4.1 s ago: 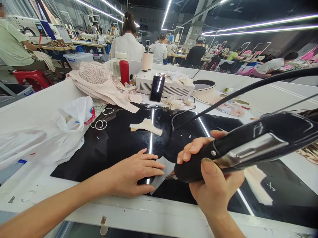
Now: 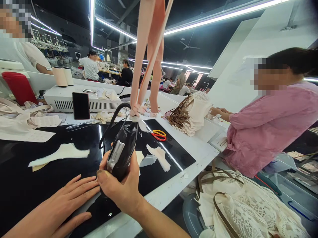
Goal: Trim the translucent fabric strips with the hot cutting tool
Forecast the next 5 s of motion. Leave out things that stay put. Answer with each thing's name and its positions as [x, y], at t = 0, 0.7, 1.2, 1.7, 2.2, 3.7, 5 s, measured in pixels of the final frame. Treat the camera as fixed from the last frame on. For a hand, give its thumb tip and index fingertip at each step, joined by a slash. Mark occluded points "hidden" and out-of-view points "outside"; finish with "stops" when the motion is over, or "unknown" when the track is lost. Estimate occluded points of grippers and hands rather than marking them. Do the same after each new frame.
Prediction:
black hot cutting tool: [122, 151] [142, 141] [140, 141] [142, 140] [145, 139] [130, 137] [138, 138]
translucent fabric strip: hidden [102, 194] [99, 198] [101, 197] [101, 196] [92, 194] [83, 201]
left hand: [89, 213]/[100, 190] [97, 219]/[109, 189] [98, 220]/[110, 190] [98, 220]/[110, 189] [96, 219]/[109, 189] [84, 193]/[90, 181] [81, 188]/[87, 186]
right hand: [86, 176]/[116, 161] [110, 157]/[123, 141] [107, 159]/[119, 142] [111, 155]/[123, 140] [116, 152]/[126, 139] [112, 155]/[123, 135] [70, 192]/[79, 182]

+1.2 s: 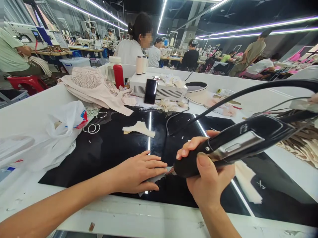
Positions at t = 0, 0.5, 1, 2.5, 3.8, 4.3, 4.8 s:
black hot cutting tool: [236, 143] [240, 143] [242, 142] [215, 132] [227, 137] stops
translucent fabric strip: [161, 175] [162, 174] [162, 174] [151, 165] [148, 169] [148, 166] [146, 149]
left hand: [160, 192]/[170, 173] [160, 191]/[170, 173] [158, 190]/[169, 172] [147, 162]/[150, 155] [147, 158]/[149, 158] [151, 154]/[150, 156] [145, 147]/[144, 140]
right hand: [197, 150]/[208, 134] [200, 147]/[215, 134] [202, 145]/[217, 133] [203, 147]/[217, 128] [143, 158]/[148, 153] [155, 156]/[155, 162] [149, 148]/[147, 150]

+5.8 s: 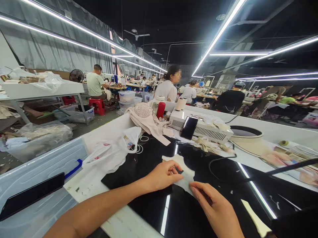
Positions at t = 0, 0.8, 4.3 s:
translucent fabric strip: [185, 180] [178, 159] [174, 156]
left hand: [182, 178]/[180, 173] [176, 159]/[174, 154] unknown
right hand: [191, 187]/[189, 187] [182, 159]/[179, 162] [174, 158]/[172, 156]

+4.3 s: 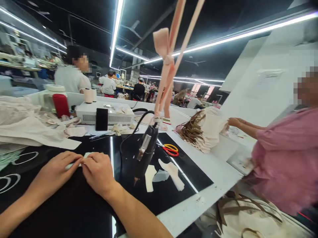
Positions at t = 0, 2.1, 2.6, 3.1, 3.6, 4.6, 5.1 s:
translucent fabric strip: [82, 161] [100, 162] [99, 163] [91, 162] [88, 162] stops

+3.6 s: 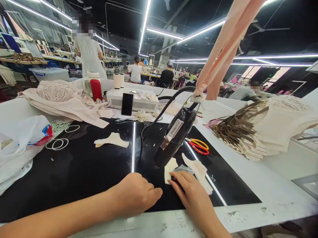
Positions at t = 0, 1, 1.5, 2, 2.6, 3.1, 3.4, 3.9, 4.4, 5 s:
translucent fabric strip: [183, 171] [183, 171] [183, 171] [183, 172] [180, 172] [183, 172] [184, 173] [188, 174] [164, 201] [134, 192]
left hand: [157, 193]/[152, 197] [163, 192]/[165, 183] [165, 192]/[163, 186] [166, 193]/[163, 186] [164, 191]/[165, 183] unknown
right hand: [172, 179]/[169, 176] [175, 175]/[171, 176] [178, 187]/[171, 177] [178, 186]/[172, 178] [178, 155]/[176, 160] unknown

